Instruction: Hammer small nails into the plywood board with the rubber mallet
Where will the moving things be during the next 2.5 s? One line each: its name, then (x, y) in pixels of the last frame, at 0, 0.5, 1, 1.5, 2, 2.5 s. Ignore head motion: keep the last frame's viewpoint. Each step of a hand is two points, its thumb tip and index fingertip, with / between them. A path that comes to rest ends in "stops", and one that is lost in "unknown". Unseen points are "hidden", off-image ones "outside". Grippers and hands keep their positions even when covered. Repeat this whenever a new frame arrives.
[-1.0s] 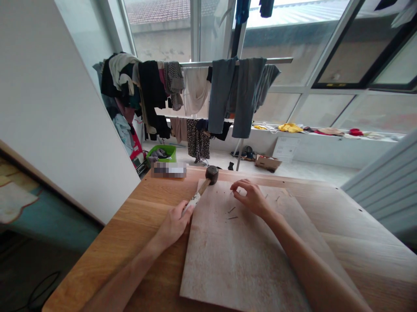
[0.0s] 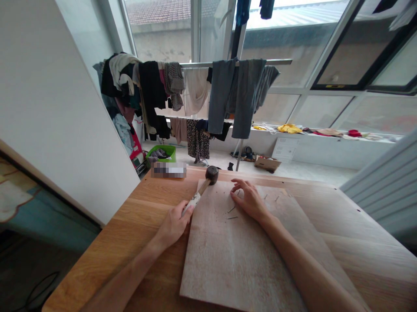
rubber mallet with wooden handle: (203, 187) (215, 191) (220, 198) (209, 188) (204, 188) (204, 188)
small metal nail: (231, 210) (231, 210) (231, 210) (231, 210) (228, 209) (225, 189)
left hand: (193, 205)/(192, 214) (200, 211)/(201, 216) (204, 216)/(206, 218) (197, 207)/(196, 216) (195, 206)/(194, 214) (195, 205)/(193, 214)
right hand: (233, 193)/(230, 182) (233, 192)/(232, 177) (234, 193)/(233, 175) (237, 193)/(235, 179) (232, 207)/(223, 208) (228, 190)/(225, 190)

